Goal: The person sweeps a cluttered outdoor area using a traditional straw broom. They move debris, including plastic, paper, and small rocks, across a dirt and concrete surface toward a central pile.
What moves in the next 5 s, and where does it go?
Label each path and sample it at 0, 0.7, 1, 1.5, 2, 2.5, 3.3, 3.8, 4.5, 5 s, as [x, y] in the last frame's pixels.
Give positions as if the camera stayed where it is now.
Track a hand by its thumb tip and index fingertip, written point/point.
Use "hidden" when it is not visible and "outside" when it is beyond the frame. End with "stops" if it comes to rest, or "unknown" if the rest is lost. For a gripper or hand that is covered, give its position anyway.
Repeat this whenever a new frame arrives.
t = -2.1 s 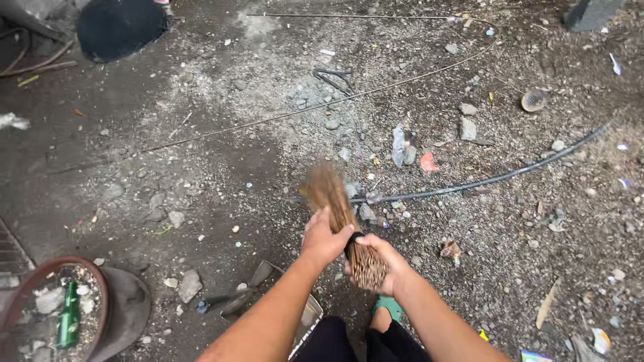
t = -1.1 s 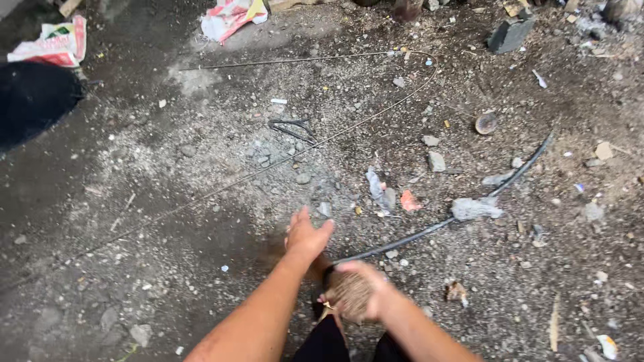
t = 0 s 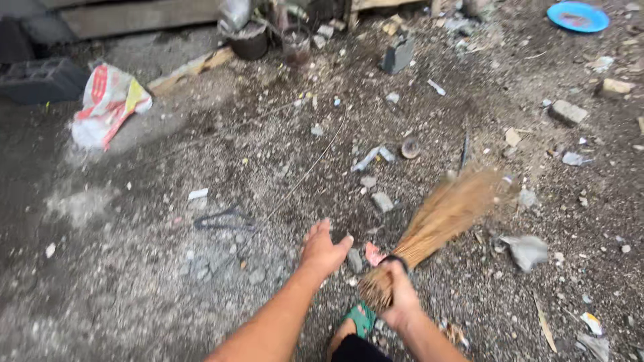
straw broom: [423, 236] [429, 178] [354, 166] [347, 103] [353, 75] [321, 78] [352, 49] [361, 81] [270, 165] [280, 156]
long pale plastic strip: [372, 157] [372, 157] [372, 157] [448, 72] [463, 78] stops
left hand: [349, 238]/[322, 217] [387, 165]/[373, 144] [365, 147]/[352, 130] [330, 108]/[317, 96] [327, 66]/[313, 58] [333, 53]/[321, 47] [353, 38]/[356, 33] [359, 57]/[374, 55] [309, 137]/[342, 137] [318, 147]/[352, 149]
right hand: [387, 261]/[378, 265] [390, 200]/[381, 204] [373, 164]/[364, 174] [337, 123]/[331, 131] [341, 80]/[337, 84] [329, 69]/[323, 75] [337, 53]/[333, 59] [339, 86]/[335, 96] [283, 162]/[286, 160] [292, 148]/[289, 143]

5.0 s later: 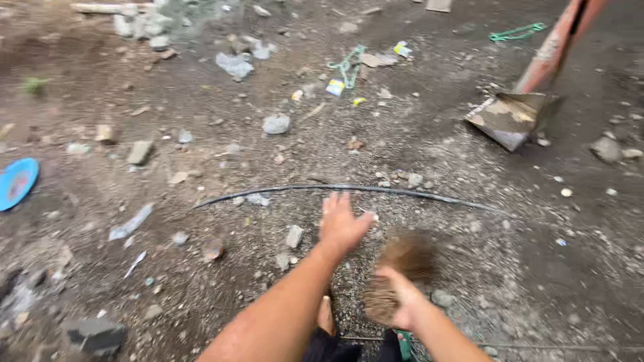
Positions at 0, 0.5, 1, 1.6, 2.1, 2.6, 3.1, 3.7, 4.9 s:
straw broom: [397, 277] [399, 238] [331, 250] [376, 197] [272, 231] [333, 183] [304, 221] [369, 160] [449, 142]
left hand: [376, 219]/[347, 195] [357, 197]/[340, 174] [316, 195]/[301, 176] [324, 191]/[311, 172] [310, 181]/[294, 164] [312, 175]/[297, 159] [313, 177]/[300, 159] [343, 145]/[325, 133] [376, 113]/[353, 106]
right hand: [377, 272]/[372, 285] [417, 263]/[406, 277] [318, 262]/[316, 272] [374, 227]/[371, 235] [280, 241]/[278, 253] [335, 199]/[334, 207] [299, 224]/[297, 235] [362, 173]/[358, 181] [422, 146]/[419, 154]

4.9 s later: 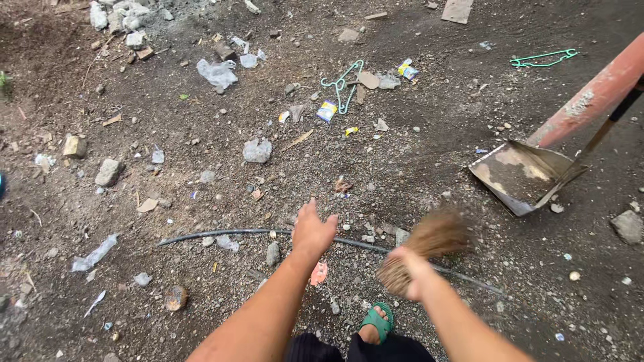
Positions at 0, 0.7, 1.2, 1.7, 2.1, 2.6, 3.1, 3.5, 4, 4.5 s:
straw broom: [423, 249] [433, 193] [315, 183] [410, 135] [401, 157] [438, 86] [467, 99] [370, 75] [482, 33] [394, 104]
small yellow wrapper: [351, 131] [351, 131] [351, 131] [351, 131] [351, 131] [351, 131] [351, 131] [273, 138] stops
left hand: [334, 215]/[310, 198] [368, 189]/[348, 171] [327, 158]/[308, 143] [353, 138]/[339, 129] [377, 130]/[359, 124] [409, 94]/[388, 86] [401, 83]/[384, 77] [383, 58]/[368, 53] [416, 31]/[397, 26] [412, 39]/[390, 34]
right hand: [390, 250]/[388, 255] [433, 205]/[424, 213] [332, 183]/[325, 196] [408, 142]/[402, 153] [386, 165]/[385, 173] [453, 87]/[441, 102] [454, 103]/[452, 109] [400, 75]/[387, 89] [483, 31]/[476, 43] [411, 101]/[400, 112]

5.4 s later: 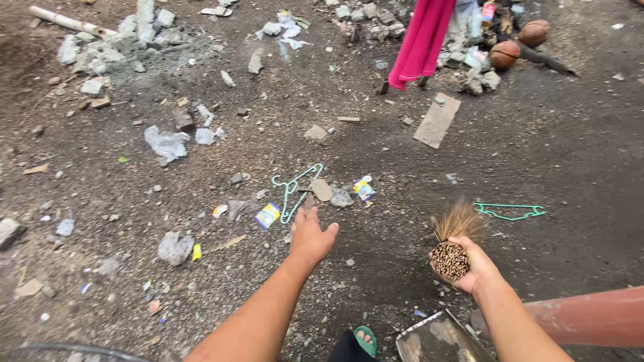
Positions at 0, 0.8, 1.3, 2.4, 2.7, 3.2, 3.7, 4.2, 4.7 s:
straw broom: [454, 241] [246, 258] [400, 227] [414, 180] [341, 224] [344, 206] [343, 254] [312, 261] [351, 339]
mint plastic clothes hanger: [296, 189] [296, 189] [296, 189] [296, 189] [308, 177] [292, 196] stops
yellow, blue and white packet: [363, 188] [363, 188] [363, 188] [363, 188] [303, 189] [242, 233] [189, 272] stops
oval cardboard scrap: [321, 189] [321, 189] [321, 189] [321, 189] [281, 181] [241, 206] stops
left hand: [335, 226]/[313, 207] [276, 215]/[262, 200] [302, 204]/[286, 189] [346, 173]/[327, 164] [328, 184]/[308, 174] [325, 189]/[304, 178] [306, 205]/[289, 192] [321, 230]/[311, 211] [348, 264]/[331, 239]
right hand: [447, 239]/[440, 243] [266, 279]/[274, 260] [384, 220]/[379, 227] [408, 188]/[407, 195] [357, 236]/[352, 228] [356, 222]/[349, 216] [338, 254]/[334, 266] [323, 276]/[316, 279] [342, 342]/[341, 345]

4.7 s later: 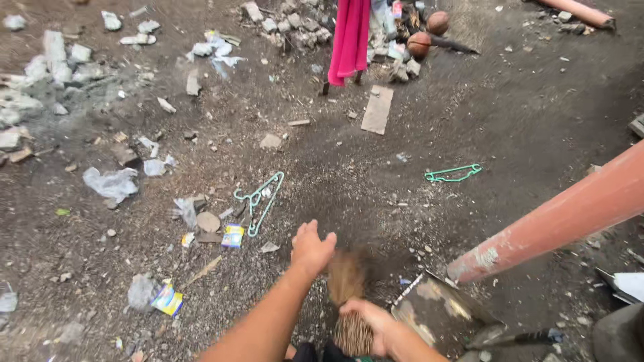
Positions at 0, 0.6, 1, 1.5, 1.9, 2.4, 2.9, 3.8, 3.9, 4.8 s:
straw broom: [350, 300] [333, 262] [355, 307] [273, 290] [357, 276] [302, 340] [335, 290] [341, 266] [355, 283] [339, 279]
left hand: [334, 232]/[313, 217] [314, 254]/[291, 237] [299, 256]/[279, 239] [287, 252]/[266, 235] [291, 248]/[271, 232] [285, 264]/[262, 249] [297, 256]/[261, 234] [309, 257]/[290, 241] [305, 261]/[286, 244] [308, 274]/[287, 261]
right hand: [343, 304]/[342, 308] [343, 280]/[337, 282] [333, 309]/[329, 315] [299, 296]/[283, 307] [355, 271]/[348, 276] [293, 343]/[287, 355] [328, 297]/[319, 304] [351, 276]/[335, 283] [358, 273]/[348, 279] [354, 284]/[343, 295]

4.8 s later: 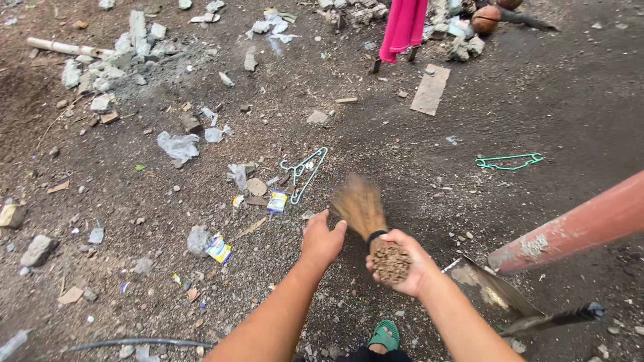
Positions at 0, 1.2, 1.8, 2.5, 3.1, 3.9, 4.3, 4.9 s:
straw broom: [372, 229] outside outside outside outside outside outside outside
left hand: [344, 223]/[327, 211] [315, 335]/[298, 298] outside/[288, 357] outside outside outside outside outside
right hand: [386, 235]/[375, 244] outside outside outside outside outside outside outside

